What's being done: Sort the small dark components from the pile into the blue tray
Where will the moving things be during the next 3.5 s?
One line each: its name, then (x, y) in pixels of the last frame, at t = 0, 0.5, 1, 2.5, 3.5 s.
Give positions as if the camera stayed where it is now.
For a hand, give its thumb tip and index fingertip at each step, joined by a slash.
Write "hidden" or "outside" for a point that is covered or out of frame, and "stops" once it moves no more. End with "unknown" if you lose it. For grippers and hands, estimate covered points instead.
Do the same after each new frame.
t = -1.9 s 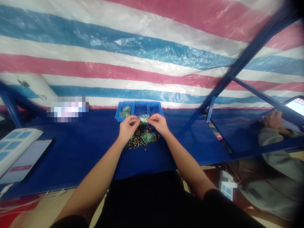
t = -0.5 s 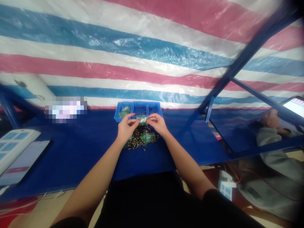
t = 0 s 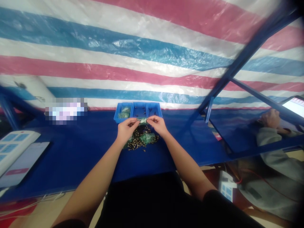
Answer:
small green-tinted plastic bag: (143, 121) (142, 120) (142, 120) (126, 112) (125, 113)
left hand: (139, 123)/(137, 121) (137, 123)/(138, 121) (138, 123)/(136, 118) (126, 116)/(123, 113) (138, 125)/(139, 123)
right hand: (147, 121)/(148, 121) (148, 121)/(148, 120) (147, 122)/(147, 120) (147, 121)/(146, 121) (145, 130)/(143, 128)

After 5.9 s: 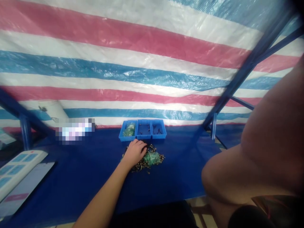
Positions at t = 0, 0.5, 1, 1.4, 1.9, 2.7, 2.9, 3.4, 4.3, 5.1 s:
left hand: (147, 147)/(148, 145) (146, 147)/(148, 146) (146, 147)/(149, 145) (147, 148)/(149, 145) (147, 147)/(149, 145) (147, 147)/(149, 145) (147, 147)/(149, 145) (149, 146)/(150, 142) (145, 143)/(147, 140) (146, 142)/(146, 139)

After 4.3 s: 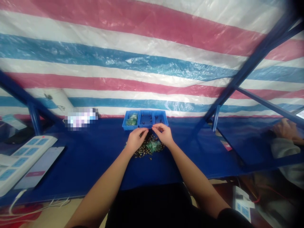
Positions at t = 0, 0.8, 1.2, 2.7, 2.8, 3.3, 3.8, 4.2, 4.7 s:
right hand: (154, 128)/(154, 127) (153, 130)/(151, 129) (152, 130)/(150, 129) (152, 131)/(150, 133) (152, 131)/(150, 134) (152, 131)/(151, 129) stops

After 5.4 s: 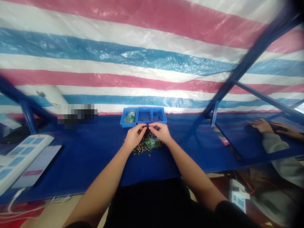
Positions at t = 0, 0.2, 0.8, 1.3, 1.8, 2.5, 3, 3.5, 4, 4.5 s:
right hand: (150, 128)/(149, 125) (150, 128)/(149, 125) (150, 128)/(149, 126) (150, 128)/(149, 126) (150, 128)/(149, 126) (150, 128)/(149, 126) (153, 124)/(153, 123) (153, 129)/(151, 128) (153, 133)/(151, 131) (150, 127)/(150, 121)

